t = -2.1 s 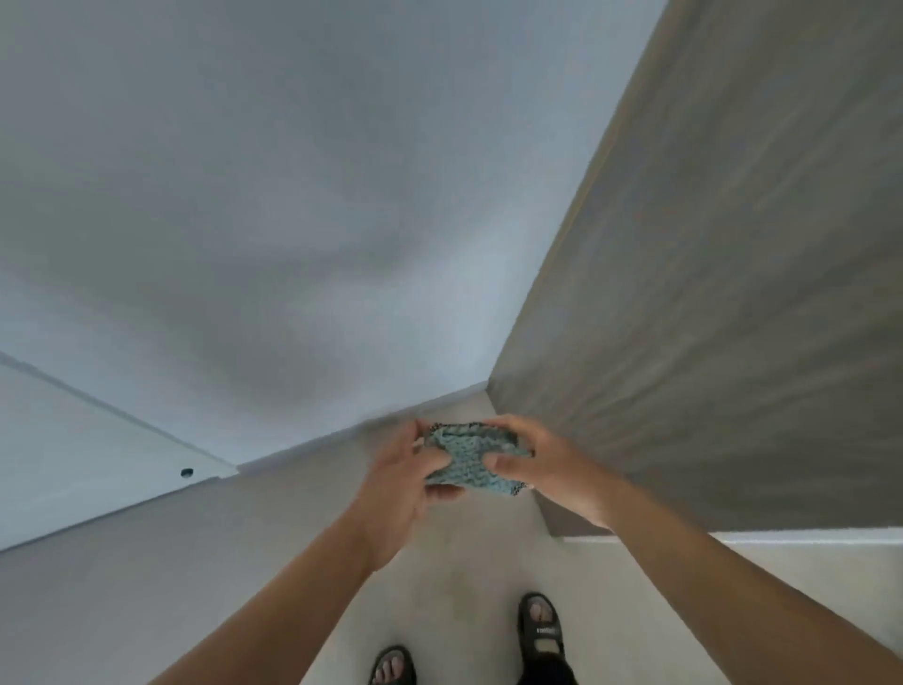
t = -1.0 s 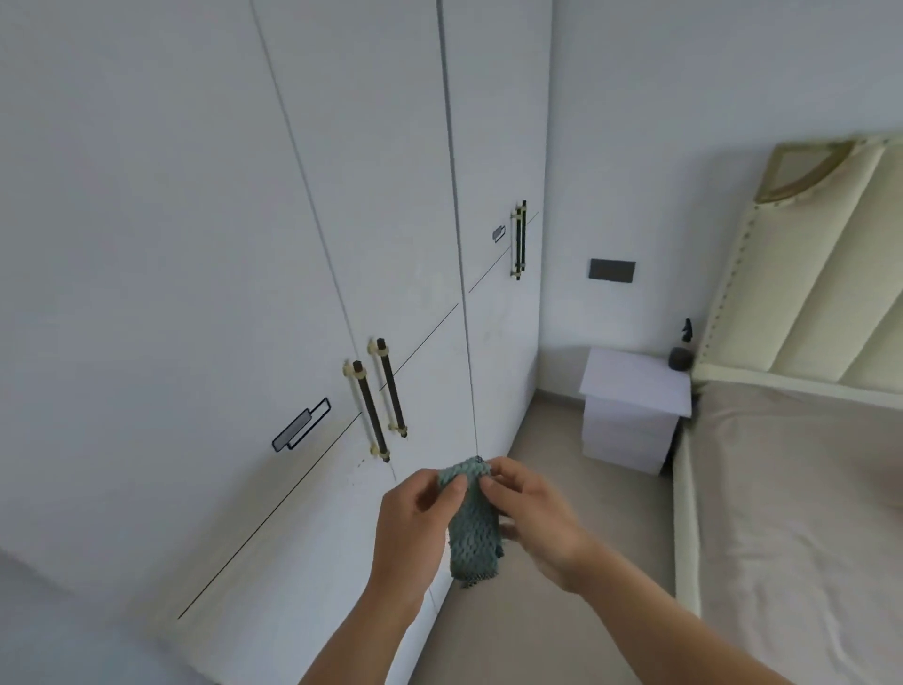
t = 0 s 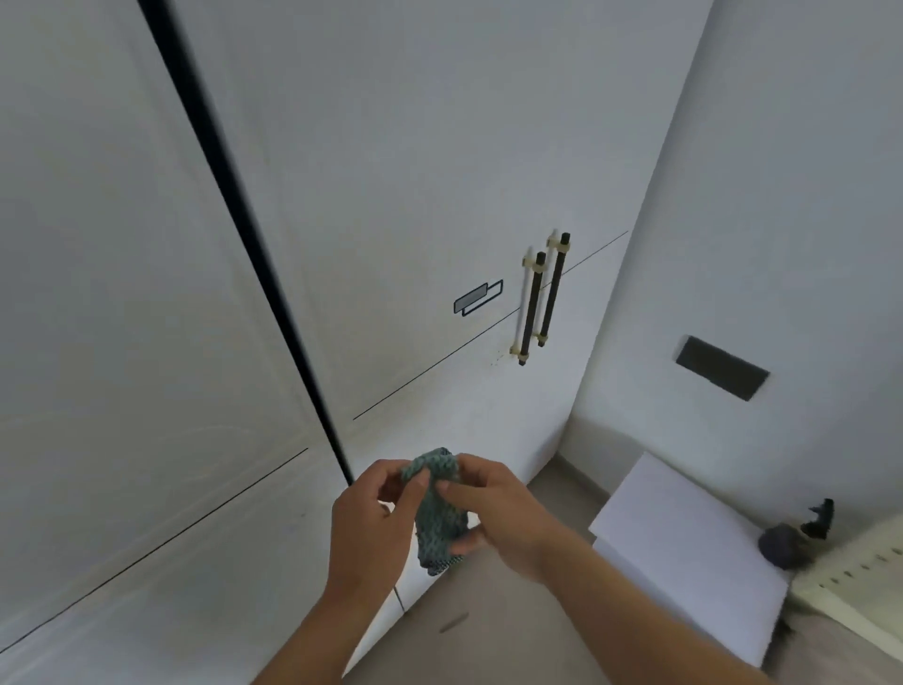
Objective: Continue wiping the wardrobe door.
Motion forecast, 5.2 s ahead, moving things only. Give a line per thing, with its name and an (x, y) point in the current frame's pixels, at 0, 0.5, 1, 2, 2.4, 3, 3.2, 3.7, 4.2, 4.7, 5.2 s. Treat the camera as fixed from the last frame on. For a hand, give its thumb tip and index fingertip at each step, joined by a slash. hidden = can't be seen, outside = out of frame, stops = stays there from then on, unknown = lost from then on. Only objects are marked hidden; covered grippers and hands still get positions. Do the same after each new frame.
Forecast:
teal cleaning cloth: (436, 508) (503, 366) (502, 324) (510, 363) (499, 357) (480, 376) (483, 366) (443, 398) (441, 409) (441, 391) (410, 442)
left hand: (419, 475)/(422, 478) (416, 430)/(421, 420) (334, 483)/(274, 470) (325, 471)/(286, 461) stops
right hand: (435, 484)/(425, 479) (500, 367)/(499, 360) (499, 341)/(500, 327) (514, 376)/(514, 361) (507, 369)/(503, 354) (485, 387)/(486, 371) (482, 380)/(487, 360) (457, 397)/(448, 391) (456, 409)/(446, 396) (450, 403)/(445, 387) (428, 436)/(410, 434)

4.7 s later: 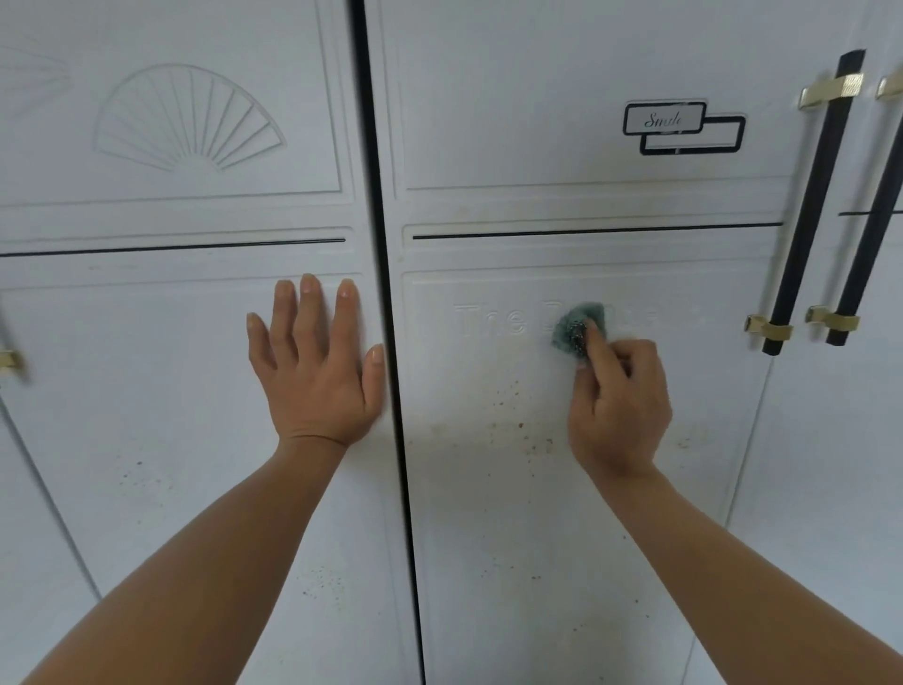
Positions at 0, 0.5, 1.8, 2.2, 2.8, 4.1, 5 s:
teal cleaning cloth: (580, 332) (499, 386) (422, 362) (413, 423) (421, 457) (484, 455) (568, 383)
left hand: (366, 338)/(334, 280) (366, 338)/(334, 281) (359, 337)/(334, 282) (359, 338)/(334, 283) (357, 338)/(332, 284) (371, 417)/(348, 366) (370, 417)/(347, 366)
right hand: (590, 360)/(588, 327) (531, 394)/(503, 372) (455, 369)/(425, 352) (441, 422)/(418, 414) (454, 444)/(429, 445) (507, 447)/(489, 449) (590, 389)/(576, 376)

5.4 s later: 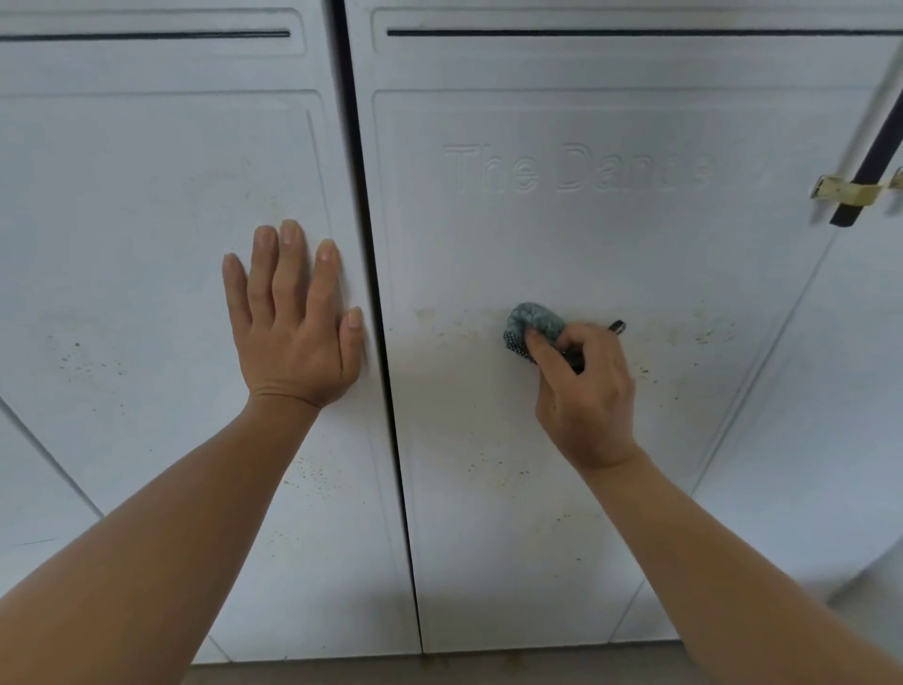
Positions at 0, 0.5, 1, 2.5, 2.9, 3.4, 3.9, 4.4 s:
teal cleaning cloth: (536, 332) (623, 303) (621, 329) (687, 339) (773, 300) (716, 355) (797, 411) (714, 411)
right hand: (556, 342)/(542, 323) (649, 307)/(642, 291) (643, 338)/(632, 335) (713, 357)/(695, 342) (799, 337)/(787, 307) (733, 386)/(725, 351) (808, 409)/(814, 404) (726, 429)/(724, 402)

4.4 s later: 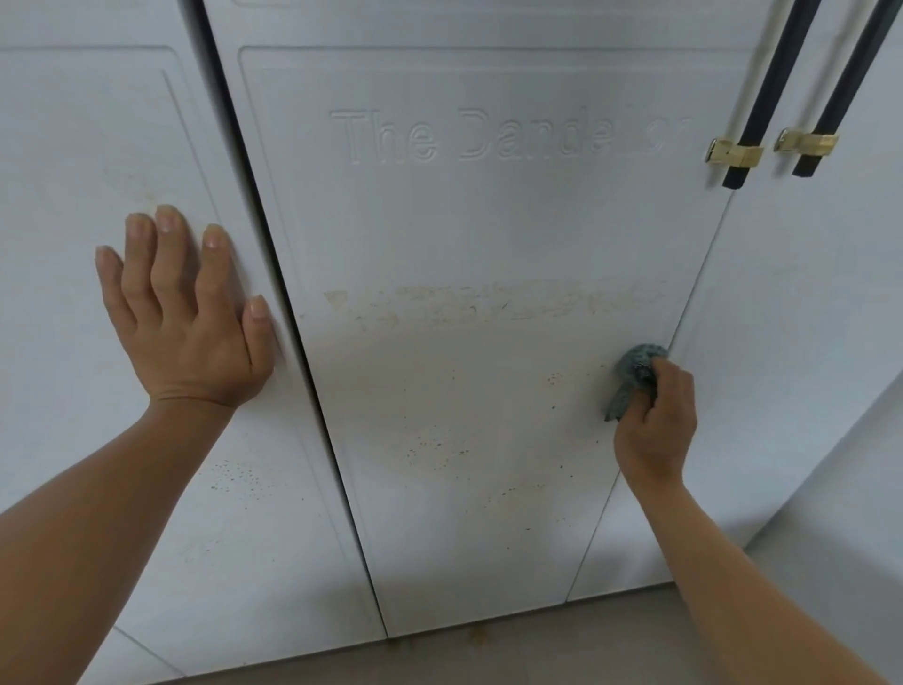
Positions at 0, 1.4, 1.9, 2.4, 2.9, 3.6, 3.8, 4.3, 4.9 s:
teal cleaning cloth: (638, 376) (615, 366) (546, 382) (506, 384) (551, 350) (515, 359) (497, 360) (475, 366) (438, 361)
right hand: (649, 392)/(647, 366) (619, 396)/(619, 370) (568, 399)/(561, 377) (523, 395)/(516, 377) (560, 365)/(552, 351) (534, 370)/(524, 352) (513, 375)/(503, 355) (493, 376)/(483, 358) (465, 367)/(449, 350)

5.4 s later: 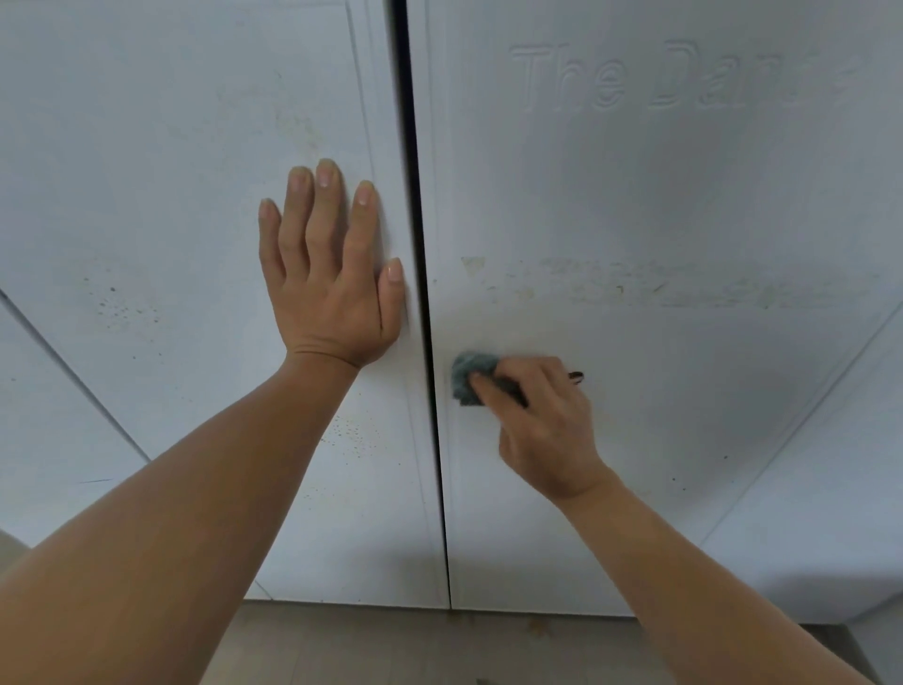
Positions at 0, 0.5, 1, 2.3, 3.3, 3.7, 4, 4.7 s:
teal cleaning cloth: (480, 379) (461, 364) (469, 386) (452, 456) (599, 386) (537, 417) (536, 435) (692, 421)
left hand: (380, 249)/(349, 179) (381, 249)/(348, 178) (377, 247)/(346, 177) (423, 378)/(397, 323) (434, 383)/(419, 330) (435, 386)/(421, 332) (435, 383)/(422, 332) (434, 402)/(385, 358)
right hand: (510, 376)/(484, 364) (487, 361)/(465, 353) (492, 378)/(474, 373) (468, 447)/(458, 439) (617, 405)/(607, 380) (553, 422)/(540, 409) (556, 443)/(536, 428) (718, 446)/(704, 417)

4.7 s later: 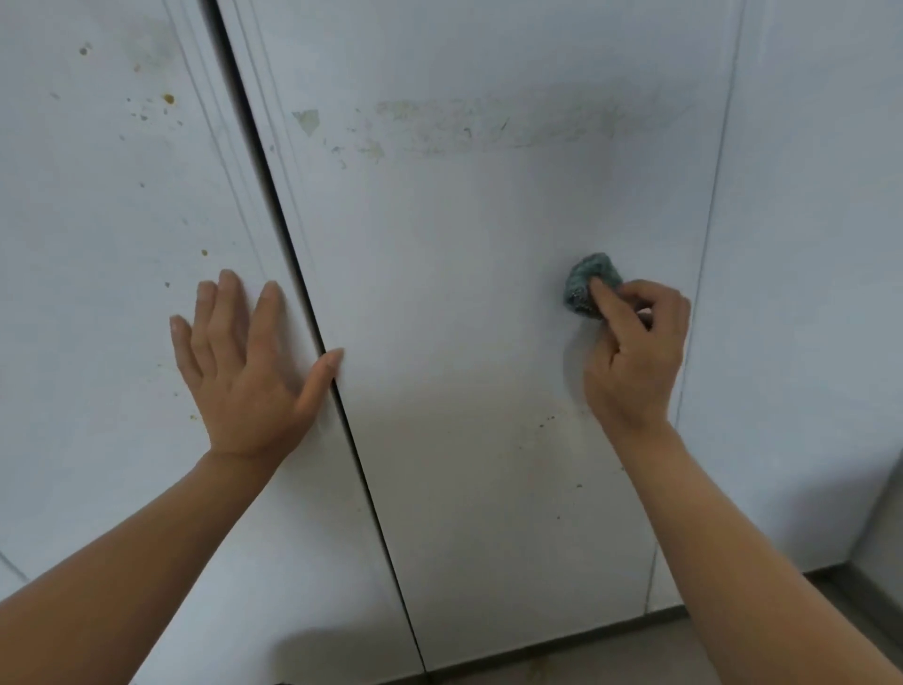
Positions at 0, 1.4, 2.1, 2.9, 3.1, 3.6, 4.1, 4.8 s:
teal cleaning cloth: (593, 285) (563, 326) (543, 335) (359, 442) (463, 374) (678, 379) (589, 391) (560, 435)
left hand: (325, 341)/(254, 288) (320, 341)/(267, 291) (319, 343)/(271, 293) stops
right hand: (624, 300)/(603, 278) (589, 341)/(566, 318) (563, 358)/(546, 329) (370, 430)/(363, 424) (483, 389)/(463, 369) (671, 408)/(685, 373) (616, 410)/(602, 383) (580, 432)/(569, 420)

